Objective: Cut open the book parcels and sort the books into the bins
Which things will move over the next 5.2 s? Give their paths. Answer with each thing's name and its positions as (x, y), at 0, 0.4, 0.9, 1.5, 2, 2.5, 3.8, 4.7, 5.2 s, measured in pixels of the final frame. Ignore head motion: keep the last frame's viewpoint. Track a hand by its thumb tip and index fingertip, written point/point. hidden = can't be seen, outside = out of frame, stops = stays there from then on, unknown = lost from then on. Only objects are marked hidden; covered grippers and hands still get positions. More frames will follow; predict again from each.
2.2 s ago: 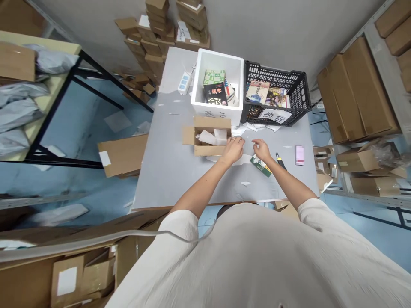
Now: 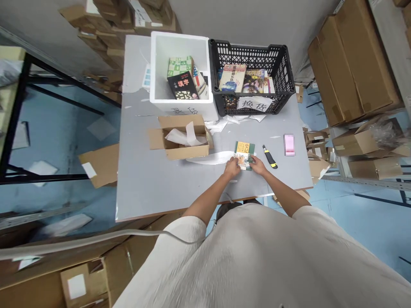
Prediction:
green and yellow book: (244, 155) (243, 158) (245, 151) (248, 151) (252, 155) (256, 152) (251, 130) (256, 83) (256, 83)
left hand: (237, 167)/(239, 162) (236, 166)/(236, 161) (234, 159)/(233, 154) (252, 153)/(249, 154) (248, 152)/(247, 153) (252, 154)/(250, 153) (247, 135)/(245, 134) (210, 126)/(206, 118) (181, 152)/(170, 138)
right hand: (250, 164)/(248, 153) (251, 164)/(248, 157) (252, 154)/(253, 155) (251, 161)/(249, 158) (263, 160)/(264, 152) (261, 156)/(264, 155) (262, 142)/(263, 141) (235, 132)/(235, 128) (209, 152)/(205, 143)

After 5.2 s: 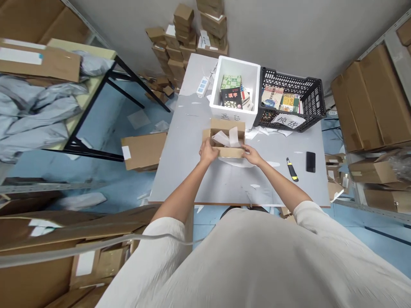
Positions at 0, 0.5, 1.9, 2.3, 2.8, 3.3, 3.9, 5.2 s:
open cardboard box with packing paper: (227, 139) (246, 139) (344, 162) (339, 165) (339, 168) (335, 166) (344, 170) (342, 183)
left hand: (219, 151)/(212, 137) (234, 153)/(234, 149) (322, 165)/(321, 164) (319, 169)/(320, 167) (320, 170)/(320, 168) (316, 170)/(315, 169) (323, 170)/(330, 163) (297, 163)/(303, 154)
right hand: (242, 154)/(238, 146) (259, 153)/(263, 142) (341, 178)/(348, 173) (336, 180)/(341, 177) (335, 181)/(342, 181) (332, 181)/(339, 181) (340, 180)/(348, 180) (313, 164)/(311, 160)

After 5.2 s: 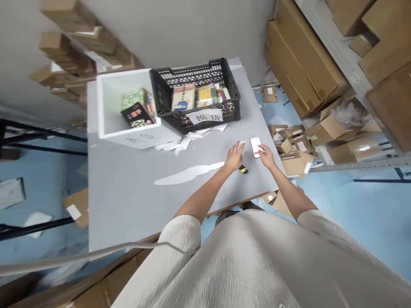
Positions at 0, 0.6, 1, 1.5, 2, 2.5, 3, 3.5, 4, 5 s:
left hand: (240, 156)/(244, 144) (193, 182)/(194, 167) (155, 207)/(158, 193) (116, 257)/(112, 243) outside outside outside outside outside outside
right hand: (258, 150)/(257, 146) (213, 167)/(210, 163) (173, 187)/(171, 183) (128, 223)/(125, 222) (93, 288)/(89, 289) outside outside outside outside outside

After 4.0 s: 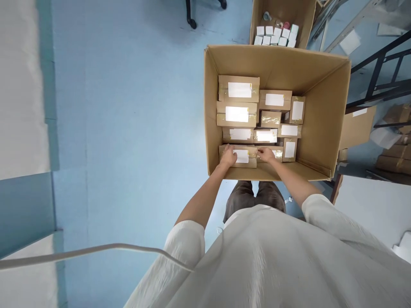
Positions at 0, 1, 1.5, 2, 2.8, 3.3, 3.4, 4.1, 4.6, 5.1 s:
taped cardboard parcel with white label: (238, 156) (246, 149) (260, 147) (299, 138) (396, 198) (391, 222) (386, 226) (385, 232) stops
left hand: (235, 154)/(235, 147) (238, 152)/(237, 144) (250, 151)/(250, 142) (281, 140)/(284, 126) (384, 188)/(395, 177) (387, 212)/(393, 209) (385, 216)/(389, 213) (380, 219)/(385, 217) (363, 192)/(366, 185) (315, 160)/(318, 151)
right hand: (256, 152)/(256, 152) (265, 145)/(264, 151) (280, 146)/(276, 148) (329, 142)/(321, 139) (408, 213)/(399, 205) (393, 239)/(383, 233) (389, 244)/(377, 239) (389, 247)/(386, 241) (382, 208)/(379, 201) (346, 162)/(342, 157)

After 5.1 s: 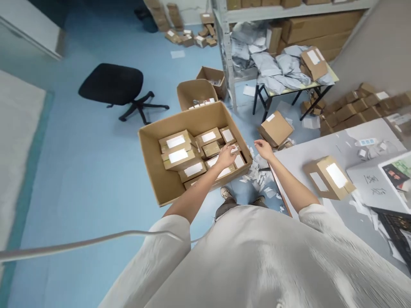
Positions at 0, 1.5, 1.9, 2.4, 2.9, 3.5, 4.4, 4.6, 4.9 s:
taped cardboard parcel with white label: (179, 157) (181, 156) (182, 156) (185, 153) (197, 126) (264, 129) (307, 171) (311, 176) (312, 176)
left hand: (234, 155)/(236, 149) (184, 170)/(181, 165) (185, 169)/(180, 164) (183, 164)/(181, 158) (191, 138)/(187, 130) (249, 135)/(248, 126) (290, 165)/(299, 158) (293, 169)/(301, 165) (291, 167)/(297, 163)
right hand: (254, 145)/(252, 144) (201, 168)/(198, 159) (201, 165)/(201, 159) (204, 156)/(205, 153) (217, 132)/(220, 127) (278, 141)/(282, 134) (307, 188)/(312, 187) (309, 193)/(312, 191) (307, 186)/(309, 182)

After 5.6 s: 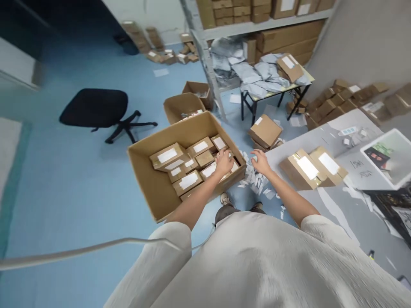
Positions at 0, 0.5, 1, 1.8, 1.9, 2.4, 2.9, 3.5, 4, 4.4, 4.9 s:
taped cardboard parcel with white label: (167, 157) (167, 157) (167, 157) (167, 157) (167, 157) (170, 160) (174, 163) (174, 150) (211, 129) (256, 140) (277, 151)
left hand: (231, 160)/(232, 153) (189, 167)/(189, 160) (180, 176)/(177, 170) (177, 177)/(171, 173) (175, 176)/(167, 172) (176, 173)/(164, 170) (178, 175)/(167, 171) (172, 163)/(163, 154) (202, 141)/(197, 126) (243, 145)/(246, 133) (263, 154)/(268, 146)
right hand: (252, 159)/(249, 154) (210, 162)/(205, 159) (200, 163)/(196, 163) (193, 166)/(184, 160) (194, 166)/(186, 160) (190, 163)/(188, 157) (189, 160)/(189, 154) (191, 148)/(196, 140) (229, 133)/(236, 127) (270, 148)/(274, 145) (286, 162)/(288, 159)

